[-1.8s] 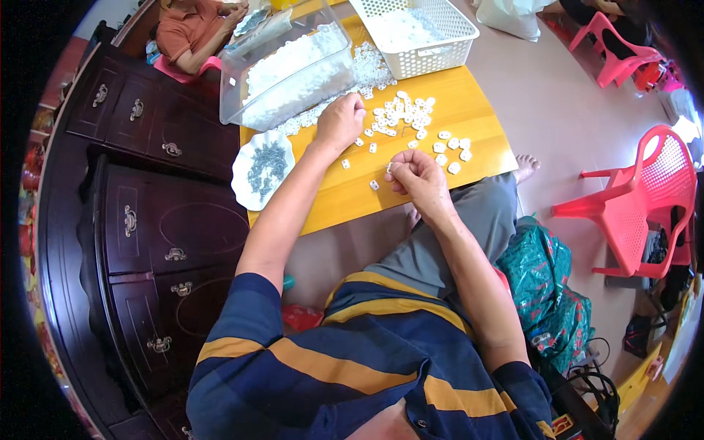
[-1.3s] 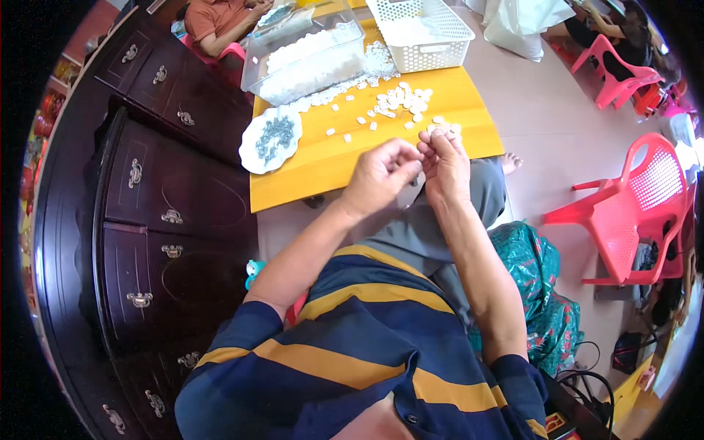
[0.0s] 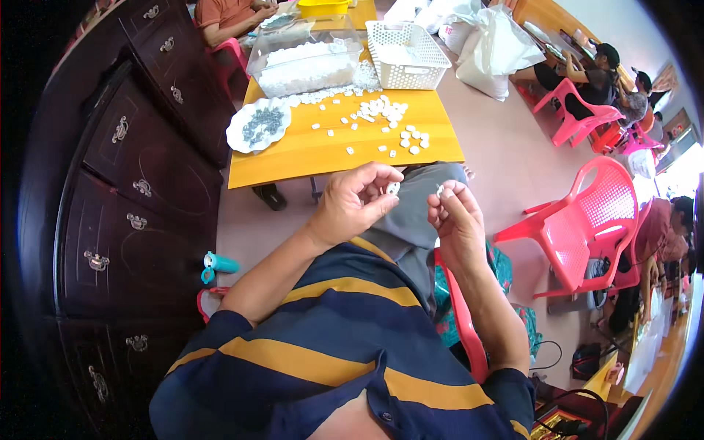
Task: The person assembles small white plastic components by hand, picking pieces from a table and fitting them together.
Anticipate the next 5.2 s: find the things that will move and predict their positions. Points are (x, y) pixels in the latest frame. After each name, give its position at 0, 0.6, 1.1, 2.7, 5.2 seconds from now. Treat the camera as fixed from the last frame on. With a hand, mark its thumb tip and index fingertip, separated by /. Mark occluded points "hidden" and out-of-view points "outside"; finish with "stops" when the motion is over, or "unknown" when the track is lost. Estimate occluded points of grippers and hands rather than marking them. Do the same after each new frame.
small white plastic base piece: (440, 190) (424, 221) (434, 216) (438, 204) (407, 221)
small white plastic cover piece: (393, 188) (401, 214) (402, 212) (409, 211) (406, 216)
left hand: (392, 199)/(397, 180) (399, 223)/(407, 206) (400, 219)/(408, 205) (407, 215)/(411, 205) (404, 215)/(409, 207)
right hand: (447, 190)/(445, 187) (431, 219)/(428, 215) (441, 215)/(438, 209) (444, 205)/(441, 200) (414, 217)/(412, 212)

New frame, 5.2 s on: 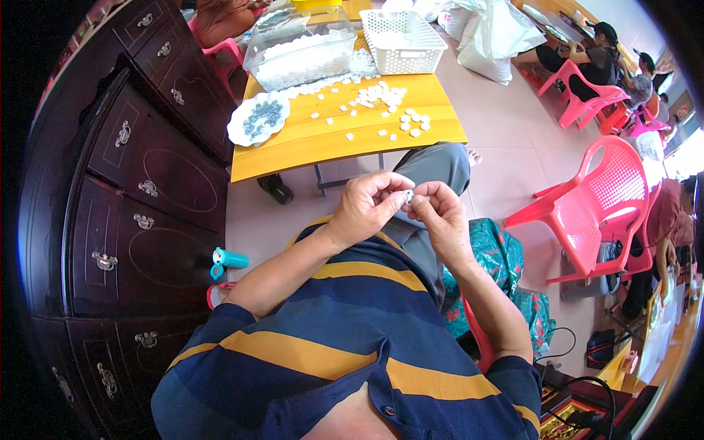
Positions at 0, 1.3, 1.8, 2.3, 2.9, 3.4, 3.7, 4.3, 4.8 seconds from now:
small white plastic base piece: (408, 201) (407, 201) (424, 201) (421, 179) (418, 138) (418, 148) (415, 140) (409, 125) hidden
small white plastic cover piece: (407, 196) (405, 199) (423, 200) (419, 178) (417, 137) (418, 147) (415, 139) (409, 124) hidden
left hand: (405, 196)/(410, 187) (410, 209)/(412, 190) (422, 205)/(429, 187) (421, 181)/(427, 162) (264, 257)/(289, 253) (270, 252)/(275, 238) (284, 251)/(283, 241) (310, 245)/(312, 232) (347, 126)/(344, 126)
right hand: (415, 197)/(413, 193) (418, 196)/(406, 204) (432, 201)/(420, 206) (430, 176)/(418, 183) (424, 127)/(430, 134) (422, 125)/(431, 131) (415, 142)/(425, 142) (404, 127)/(411, 123) (417, 119)/(423, 119)

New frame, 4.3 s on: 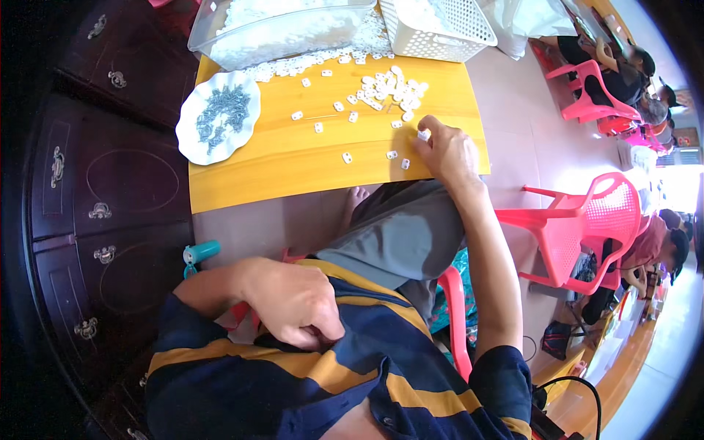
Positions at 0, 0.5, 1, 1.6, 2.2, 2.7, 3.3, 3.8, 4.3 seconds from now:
small white plastic base piece: (405, 164) (405, 164) (405, 164) hidden hidden (398, 171) (393, 175) (391, 173) (386, 172)
left hand: (316, 347)/(315, 331) (344, 142)/(340, 140) (351, 111)/(349, 112) (356, 108)/(350, 105) (366, 142)/(364, 143) (385, 164)/(387, 163) (385, 173)/(387, 164) (381, 173)/(383, 165) (375, 171)/(378, 163)
right hand: (418, 140)/(427, 134) (437, 132)/(442, 132) (430, 129)/(434, 130) (409, 157)/(416, 155) (401, 157)/(410, 159) (404, 170)/(400, 165) (399, 173)/(395, 171) (394, 177)/(389, 172) (390, 174)/(384, 171)

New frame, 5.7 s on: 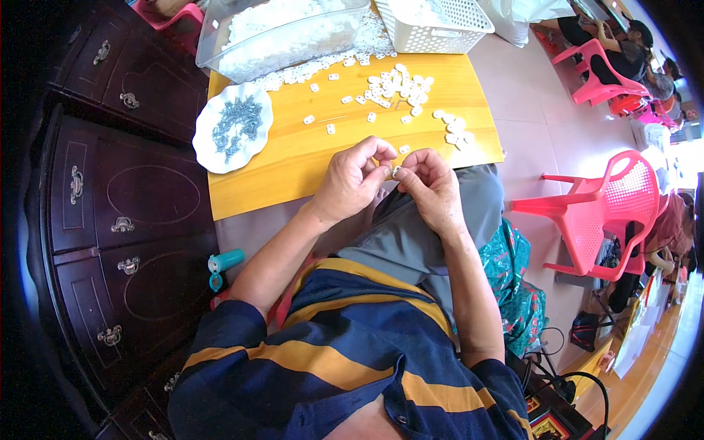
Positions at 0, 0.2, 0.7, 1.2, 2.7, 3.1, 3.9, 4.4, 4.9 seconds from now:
small white plastic base piece: (396, 172) (396, 172) (397, 173) (401, 168) (419, 161) (420, 161) (407, 164) stops
thin metal pin: (393, 172) (393, 172) (395, 172) (401, 168) (419, 161) (420, 161) (407, 164) stops
left hand: (386, 167)/(389, 158) (387, 168)/(390, 158) (391, 167)/(396, 156) (390, 158)/(395, 143) (428, 116)/(426, 112) (405, 151)/(407, 145) (397, 155)/(401, 148) stops
right hand: (399, 171)/(403, 170) (400, 171)/(404, 170) (399, 174)/(403, 172) (407, 167)/(411, 164) (424, 162)/(422, 153) (426, 162)/(425, 154) (415, 164)/(413, 157) (408, 167)/(407, 161) (409, 166)/(408, 159)

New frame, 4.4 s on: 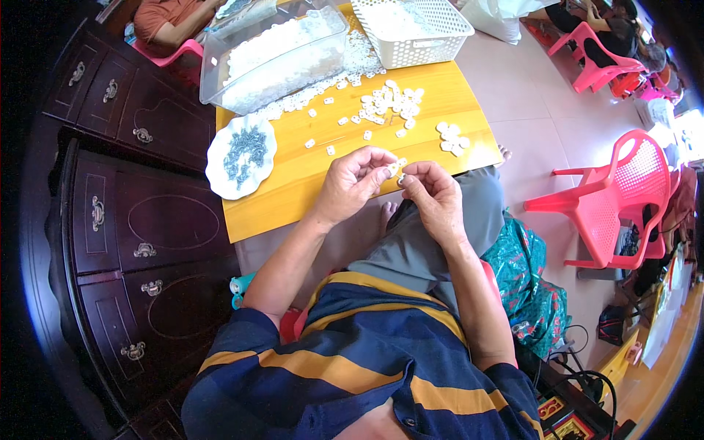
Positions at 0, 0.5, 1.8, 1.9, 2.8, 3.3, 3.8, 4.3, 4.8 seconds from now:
small white plastic base piece: (401, 179) (402, 179) (400, 177) (399, 177) (403, 173) (403, 172) (402, 172) (420, 157) (429, 150)
small white plastic cover piece: (393, 168) (393, 170) (398, 173) (398, 173) (402, 171) (401, 171) (401, 171) (419, 156) (428, 150)
left hand: (392, 171)/(394, 164) (390, 172)/(395, 164) (396, 175)/(399, 168) (396, 175)/(399, 168) (407, 179)/(409, 157) (408, 177)/(408, 164) (408, 177)/(408, 164) (455, 243)/(471, 212) (469, 407)/(521, 385)
right hand: (406, 179)/(405, 173) (407, 178)/(406, 171) (404, 176)/(402, 173) (404, 176)/(402, 174) (413, 167)/(405, 170) (414, 165)/(404, 171) (413, 165)/(405, 172) (426, 153)/(429, 156) (429, 145)/(439, 146)

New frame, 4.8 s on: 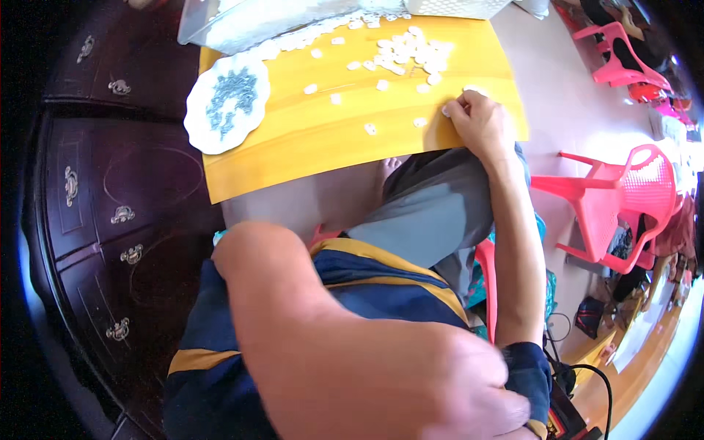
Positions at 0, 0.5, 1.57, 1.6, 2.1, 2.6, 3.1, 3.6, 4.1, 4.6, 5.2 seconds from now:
left hand: outside (403, 66)/(400, 65) (410, 64)/(404, 63) (407, 56)/(402, 56) (391, 33)/(390, 31) (396, 43)/(401, 39) (400, 43)/(402, 37) (403, 49)/(406, 42) (404, 49)/(406, 43) stops
right hand: (449, 106)/(458, 107) (450, 107)/(458, 108) (448, 94)/(452, 97) (447, 92)/(451, 94) (418, 80)/(423, 77) (419, 81)/(422, 78) (420, 92)/(424, 87) (419, 93)/(426, 91) (423, 93)/(429, 89) (428, 93)/(432, 93) (423, 95)/(431, 97)

